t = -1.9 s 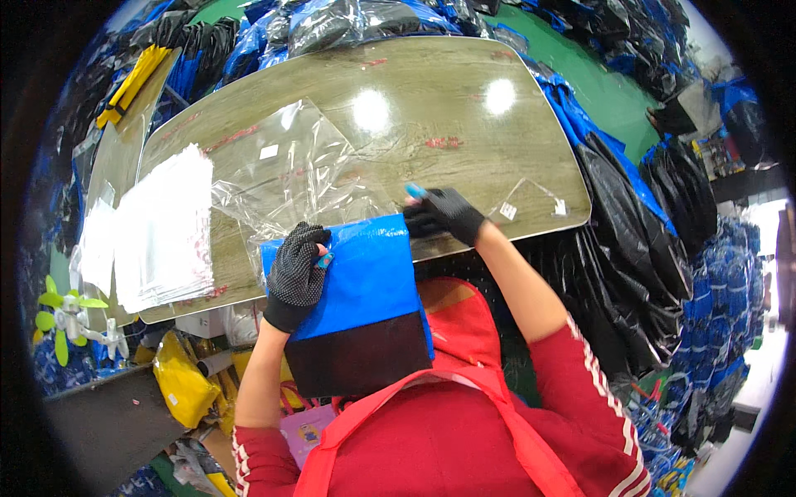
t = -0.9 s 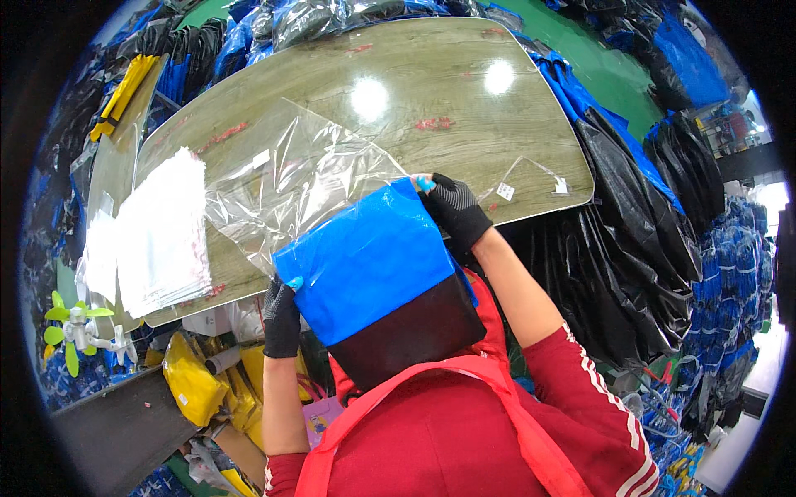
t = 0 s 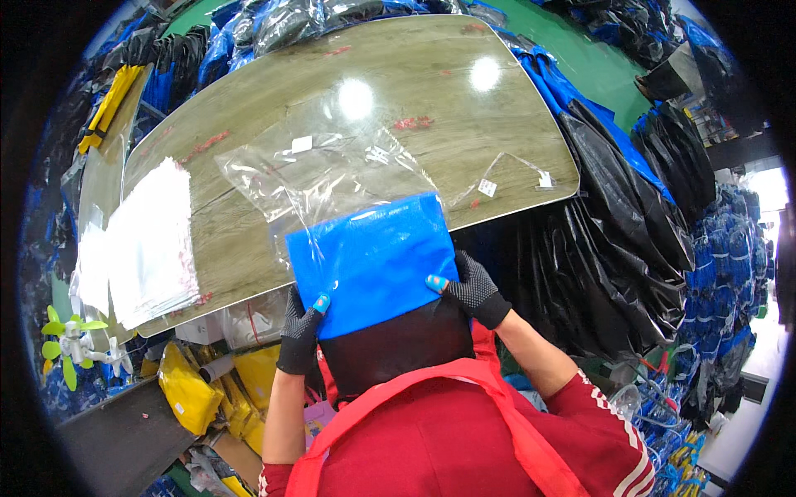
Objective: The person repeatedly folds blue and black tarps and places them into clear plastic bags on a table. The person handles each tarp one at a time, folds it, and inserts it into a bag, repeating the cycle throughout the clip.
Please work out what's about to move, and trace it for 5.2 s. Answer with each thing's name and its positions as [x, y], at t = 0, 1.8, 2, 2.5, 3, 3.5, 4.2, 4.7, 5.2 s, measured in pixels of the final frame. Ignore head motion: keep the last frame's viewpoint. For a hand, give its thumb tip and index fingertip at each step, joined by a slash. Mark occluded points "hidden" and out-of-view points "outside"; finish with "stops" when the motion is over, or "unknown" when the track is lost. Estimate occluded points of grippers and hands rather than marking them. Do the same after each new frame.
blue and black tarp: [381, 288] [391, 288] [387, 297] [389, 298] [390, 305] [395, 225] [431, 176] [386, 266] [385, 293]
clear plastic bag: [333, 199] [374, 205] [365, 227] [377, 250] [386, 257] [339, 188] [379, 141] [365, 204] [371, 243]
left hand: [321, 292]/[311, 273] [322, 293]/[314, 271] [338, 317]/[327, 296] [338, 318]/[329, 288] [360, 375]/[353, 335] [401, 306]/[393, 291] [367, 209]/[249, 189] [344, 317]/[315, 273] [319, 305]/[327, 287]
right hand: [427, 280]/[435, 255] [454, 248]/[448, 261] [444, 312]/[434, 287] [449, 345]/[443, 330] [461, 363]/[450, 320] [462, 285]/[491, 226] [492, 233]/[496, 200] [522, 238]/[454, 223] [443, 268]/[429, 247]

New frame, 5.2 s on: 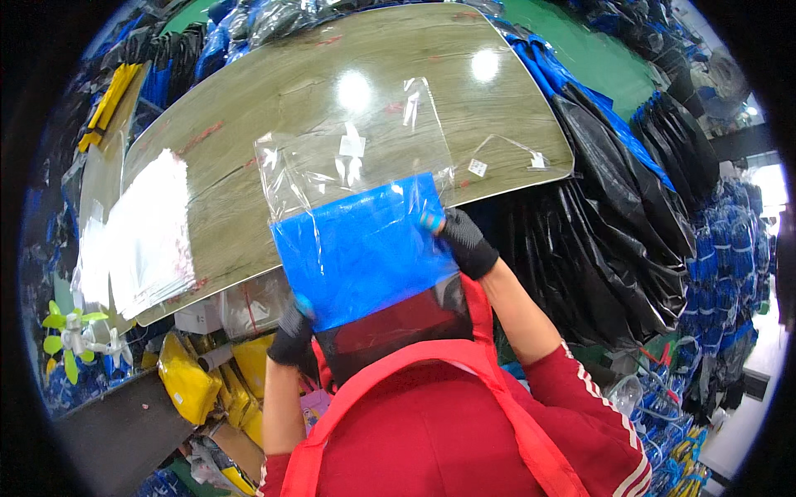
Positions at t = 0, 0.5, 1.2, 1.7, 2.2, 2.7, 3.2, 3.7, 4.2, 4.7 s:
blue and black tarp: [374, 273] [378, 276] [363, 164] [349, 120] [310, 110] [335, 231] [381, 252] stops
clear plastic bag: [361, 224] [370, 236] [340, 160] [349, 120] [311, 96] [325, 113] [370, 218] [371, 225] [375, 218] [375, 236]
thin adhesive backing strip: hidden hidden hidden hidden hidden [295, 3] [335, 123] [309, 151] [553, 71] [539, 90]
left hand: [309, 286]/[319, 270] [316, 277]/[321, 256] [401, 287]/[392, 271] [294, 167]/[244, 115] [154, 149]/[168, 124] [53, 189]/[92, 169] [267, 147]/[282, 143] [285, 151]/[291, 147] [260, 144]/[274, 145] [260, 250]/[277, 239]
right hand: [431, 246]/[419, 227] [431, 288]/[424, 250] [434, 209]/[438, 148] [486, 86]/[464, 70] [451, 34]/[450, 3] [625, 19]/outside [381, 88]/[377, 76] [298, 145]/[295, 133] [445, 66]/[458, 68] [473, 197]/[453, 190]

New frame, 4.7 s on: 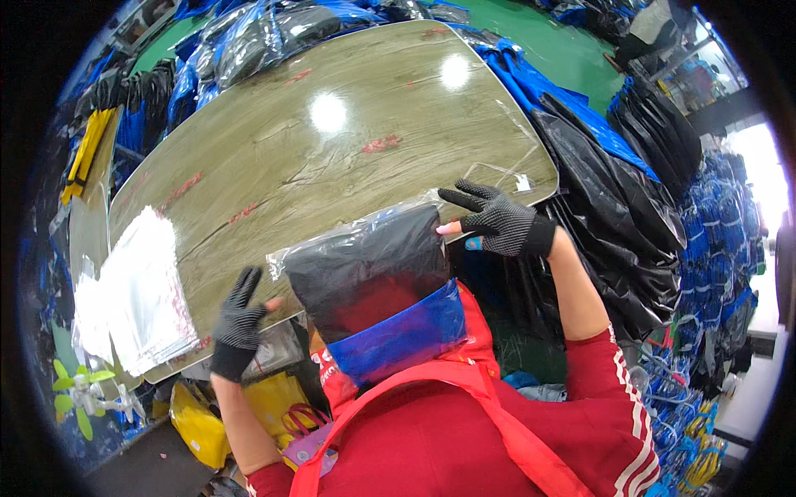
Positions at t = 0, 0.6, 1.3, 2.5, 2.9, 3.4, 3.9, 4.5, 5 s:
blue and black tarp: [376, 296] [358, 279] hidden hidden hidden hidden hidden hidden hidden
clear plastic bag: [371, 286] [355, 270] hidden hidden hidden hidden hidden hidden hidden
blue and black tarp: [585, 137] [617, 159] [466, 209] [329, 225] [335, 229] [384, 232] [335, 230] [303, 214] [311, 193]
left hand: [259, 308]/[274, 296] [293, 246]/[288, 221] [212, 179]/[216, 164] [179, 288]/[160, 272] [277, 244]/[259, 203] [361, 199]/[348, 153] [243, 259]/[218, 238] [187, 380]/[170, 382] [293, 248]/[274, 204]
right hand: [463, 234]/[442, 231] [561, 125]/[572, 128] [534, 368]/[516, 356] [532, 128]/[533, 123] [538, 80]/[540, 78] [580, 179]/[581, 176] [443, 167]/[439, 147] [457, 106]/[465, 87] [394, 56]/[408, 53]

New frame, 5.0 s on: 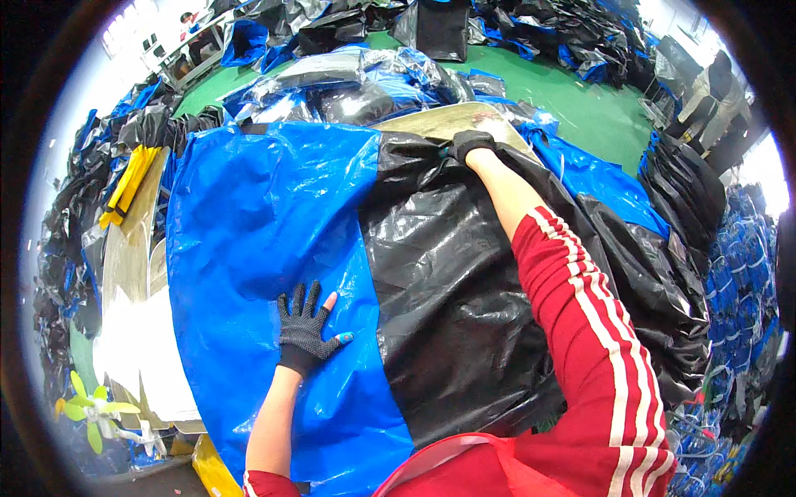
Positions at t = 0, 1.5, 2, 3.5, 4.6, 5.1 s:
blue and black tarp: [373, 292] [415, 328] [426, 316] [427, 330] [433, 336] [458, 320]
left hand: [349, 338]/[331, 294] outside [406, 379]/[397, 349] [441, 325]/[447, 301] [242, 369]/[224, 346] [483, 320]/[473, 279]
right hand: [447, 144]/[459, 140] [527, 350]/[528, 344] [515, 289]/[515, 252] [497, 269]/[504, 259] [510, 253]/[524, 250] [532, 252]/[540, 245]

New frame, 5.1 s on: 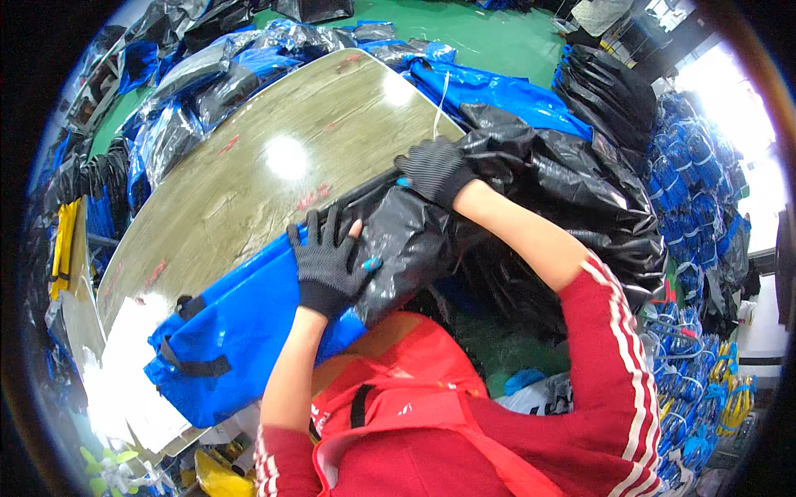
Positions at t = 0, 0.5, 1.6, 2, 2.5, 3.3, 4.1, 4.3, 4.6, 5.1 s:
blue and black tarp: [348, 267] [354, 265] [291, 309] [283, 316] [296, 312] [332, 281] [364, 327] [349, 228] [327, 257] [349, 246]
clear plastic bag: hidden hidden hidden hidden hidden hidden hidden hidden [141, 396] [149, 375]
left hand: [370, 260]/[350, 221] [411, 245]/[369, 200] [320, 306]/[300, 266] [316, 315]/[293, 269] [187, 378]/[177, 373] [390, 240]/[354, 213] [304, 232]/[338, 230] [263, 314]/[286, 280] [294, 329]/[312, 314] [151, 365]/[149, 364]
right hand: [412, 178]/[423, 168] [507, 173]/[518, 166] [349, 258]/[355, 210] [298, 273]/[303, 236] [256, 317]/[244, 286] [328, 397]/[313, 371] [430, 291]/[425, 262] [422, 243]/[415, 235] [380, 246]/[372, 236] [398, 241]/[390, 225]

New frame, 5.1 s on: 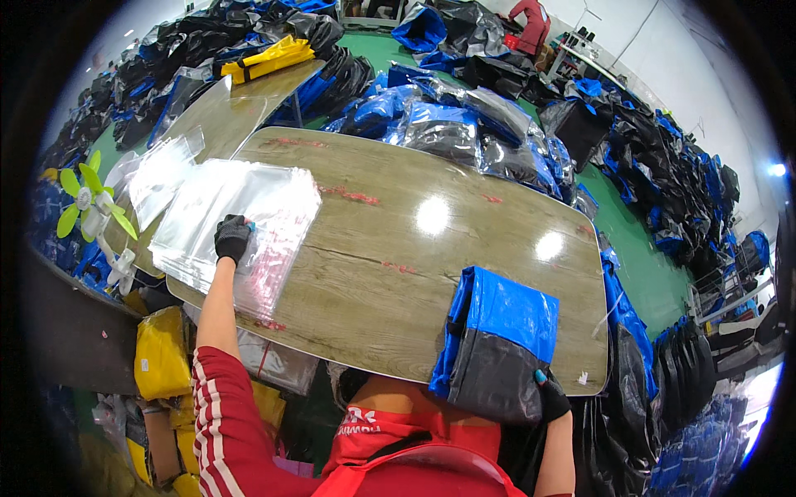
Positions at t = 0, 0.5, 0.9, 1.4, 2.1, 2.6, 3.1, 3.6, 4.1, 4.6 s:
blue and black tarp: [500, 344] [532, 356] [511, 385] [503, 376] [505, 386] [508, 388] [519, 373] [483, 380] [428, 405] [428, 403]
clear plastic bag: [243, 230] [404, 283] [422, 276] [413, 279] [433, 288] [429, 286] [412, 282] [440, 276] [441, 298] [477, 294]
left hand: [248, 225]/[246, 222] [419, 334]/[422, 308] [412, 318]/[417, 290] [427, 319]/[424, 309] [504, 361]/[508, 324] [451, 298]/[450, 290] [428, 312]/[424, 308] [437, 310]/[436, 307] [422, 361]/[426, 352] [387, 323]/[381, 307]
right hand: [537, 370]/[532, 356] [572, 381]/[564, 366] [556, 402]/[552, 387] [556, 386]/[545, 372] [546, 398]/[537, 379] [556, 397]/[550, 379] [567, 376]/[558, 367] [527, 396]/[524, 375] [496, 337]/[488, 343] [504, 359]/[500, 362]

